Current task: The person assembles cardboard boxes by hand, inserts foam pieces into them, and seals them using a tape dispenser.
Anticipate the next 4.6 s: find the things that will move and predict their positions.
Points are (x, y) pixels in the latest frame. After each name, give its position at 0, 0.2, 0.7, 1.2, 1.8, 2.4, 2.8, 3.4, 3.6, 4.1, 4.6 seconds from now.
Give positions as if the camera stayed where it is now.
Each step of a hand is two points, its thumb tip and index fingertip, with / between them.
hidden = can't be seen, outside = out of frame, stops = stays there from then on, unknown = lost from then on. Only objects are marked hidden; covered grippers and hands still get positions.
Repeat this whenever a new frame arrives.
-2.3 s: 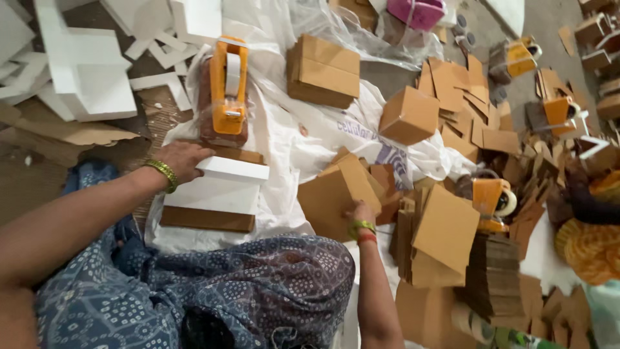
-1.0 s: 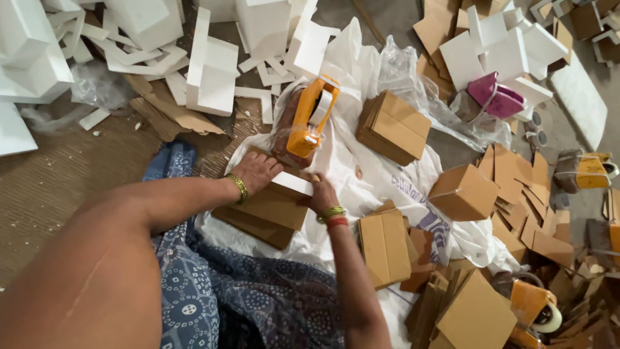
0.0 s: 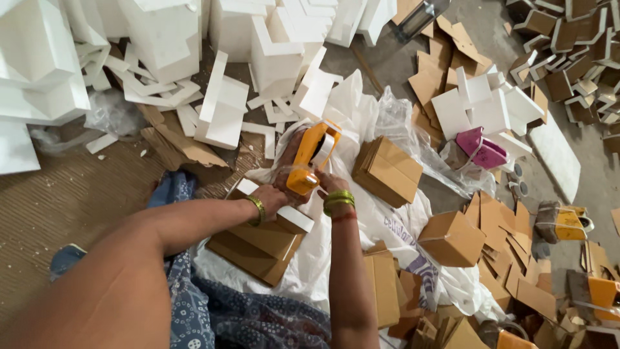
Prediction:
white L-shaped foam piece: (289, 214) (290, 212) (289, 213) (287, 214) (286, 217) (279, 213) (303, 218) (311, 221) (309, 223) (300, 212) (298, 212)
folded brown cardboard sheet: (266, 236) (268, 232) (261, 232) (266, 235) (267, 238) (257, 229) (287, 239) stops
left hand: (274, 213)/(284, 207) (277, 214)/(290, 206) (272, 210)/(283, 205) (268, 214)/(289, 203) (276, 210)/(284, 207) (254, 200)/(267, 193) (274, 208)/(287, 193) (279, 212)/(292, 197) (277, 215)/(292, 200) (286, 216)/(294, 195) (286, 220)/(290, 198)
right hand: (320, 170)/(319, 177) (317, 208)/(313, 207) (292, 225)/(298, 231) (314, 189)/(309, 191) (295, 198)/(293, 200) (296, 225)/(303, 223) (319, 170)/(319, 178) (282, 223)/(279, 225) (280, 221)/(278, 221) (311, 192)/(315, 192) (308, 180)/(305, 185)

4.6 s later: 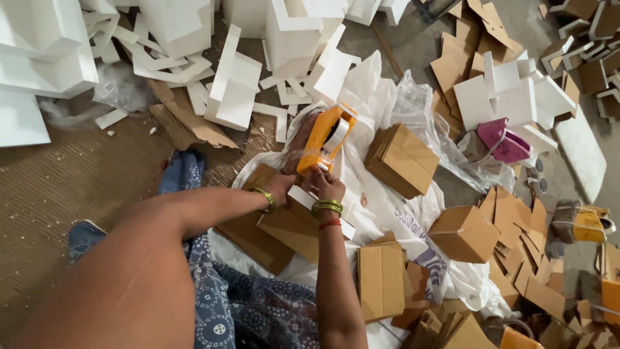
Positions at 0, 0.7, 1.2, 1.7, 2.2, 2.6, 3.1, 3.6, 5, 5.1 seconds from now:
white L-shaped foam piece: (304, 200) (298, 201) (311, 199) (278, 207) (291, 184) (295, 191) (296, 192) (290, 191) (287, 196) (284, 190)
folded brown cardboard sheet: (293, 229) (290, 232) (301, 230) (297, 228) (274, 209) (273, 213) (267, 209) (266, 208) (265, 217) (262, 205)
left hand: (291, 207)/(297, 185) (285, 208)/(295, 187) (283, 207)/(286, 178) (307, 201)/(301, 173) (285, 188)/(305, 185) (282, 193)/(298, 185) (283, 187)/(296, 187) (274, 191)/(292, 187) (285, 193)/(294, 187) (264, 185)/(276, 174)
right hand: (316, 168)/(313, 173) (301, 188)/(311, 192) (311, 221)/(324, 204) (325, 230)/(325, 237) (340, 173)/(340, 174) (329, 163)/(326, 166) (295, 212)/(295, 214) (305, 211)/(313, 202) (289, 210)/(302, 195) (293, 213)/(306, 198)

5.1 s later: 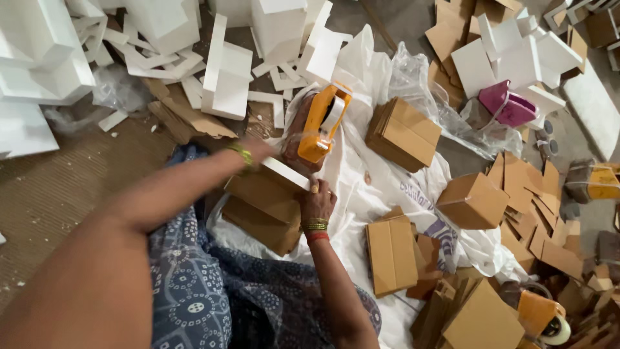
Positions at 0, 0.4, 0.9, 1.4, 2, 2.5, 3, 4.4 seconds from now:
white L-shaped foam piece: (287, 174) (318, 190) (312, 175) (320, 189) (307, 181) (310, 181) (303, 187) hidden
folded brown cardboard sheet: (266, 192) (299, 206) (297, 204) (301, 204) (300, 210) (300, 209) (300, 213) hidden
white L-shaped foam piece: (226, 74) (226, 74) (226, 74) (226, 74) (226, 74) (226, 74) (226, 74) (236, 105)
left hand: (266, 172)/(277, 160) (290, 184)/(305, 166) (301, 184)/(306, 167) (289, 181)/(304, 172) (298, 189)/(300, 170) (299, 185)/(298, 166) (295, 192)/(303, 171) (211, 100)/(219, 66)
right hand: (297, 197)/(309, 180) (340, 142)/(342, 148) (318, 180)/(314, 187) (294, 189)/(293, 189) (315, 154)/(313, 161) (317, 148)/(315, 153) (301, 171)/(306, 167) (376, 233)/(391, 201)

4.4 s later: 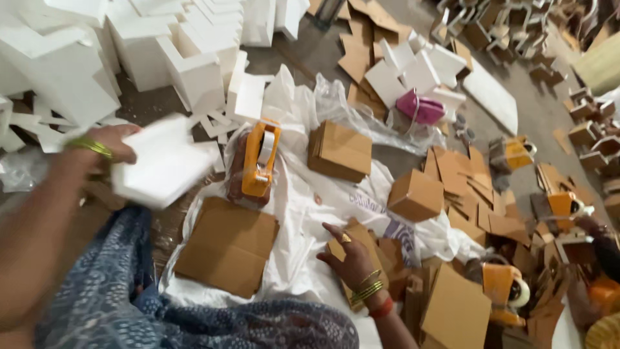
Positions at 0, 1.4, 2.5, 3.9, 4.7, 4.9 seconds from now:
white L-shaped foam piece: (163, 163) (310, 241) (230, 234) (227, 234) (234, 225) (238, 221)
folded brown cardboard sheet: hidden hidden hidden (317, 266) (215, 255) (216, 252)
left hand: (132, 163)/(138, 129) (212, 227)/(224, 214) (217, 223)/(228, 209) (212, 223)/(225, 207) (235, 231)/(240, 217) (229, 218)/(232, 216)
right hand: (317, 254)/(324, 220) (336, 259)/(349, 248) (296, 218)/(304, 202) (334, 276)/(344, 263) (238, 241)/(241, 236) (241, 232)/(241, 224)

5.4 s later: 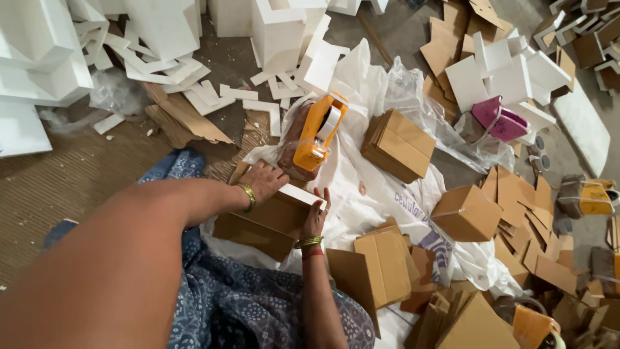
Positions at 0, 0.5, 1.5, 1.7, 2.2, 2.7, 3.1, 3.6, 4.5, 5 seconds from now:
white L-shaped foam piece: (295, 194) (293, 192) (292, 193) (294, 192) (292, 191) (291, 194) (292, 191) (291, 199) (306, 197) (311, 201)
folded brown cardboard sheet: (271, 213) (269, 215) (270, 214) (269, 213) (265, 210) (267, 214) (269, 212) (266, 219) (290, 213) (291, 214)
left hand: (275, 184)/(283, 181) (272, 192)/(285, 183) (279, 193)/(292, 184) (280, 190)/(294, 184) (276, 186)/(288, 185) (274, 190)/(299, 187) (280, 187)/(285, 186) (282, 192)/(287, 188) (283, 192)/(287, 175) (280, 186)/(291, 179)
right hand: (319, 203)/(324, 189) (305, 204)/(311, 188) (322, 154)/(321, 160) (322, 188)/(319, 191) (297, 205)/(304, 209) (315, 170)/(311, 175) (307, 174)/(305, 174) (308, 194)/(315, 186) (324, 162)/(319, 163) (286, 197)/(286, 199)

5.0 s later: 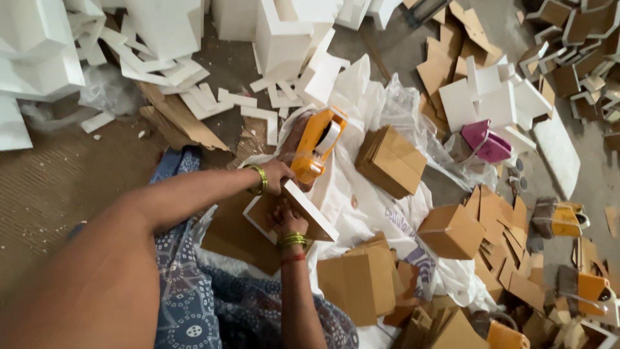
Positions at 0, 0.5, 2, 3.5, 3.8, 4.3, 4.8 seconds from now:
white L-shaped foam piece: (310, 209) (298, 196) (298, 203) (299, 196) (283, 194) (257, 188) (270, 195)
folded brown cardboard sheet: (289, 221) (286, 224) (290, 236) (298, 231) (269, 219) (256, 218) (256, 216)
left hand: (279, 193)/(290, 186) (286, 203)/(290, 184) (292, 217)/(293, 200) (299, 209)/(296, 190) (294, 208)/(303, 192) (278, 209)/(295, 196) (251, 191)/(279, 179)
right hand: (284, 203)/(284, 206) (313, 199)/(315, 204) (311, 174)/(308, 178) (304, 234)/(319, 234) (306, 228)/(339, 208) (273, 215)/(284, 200) (286, 214)/(299, 199)

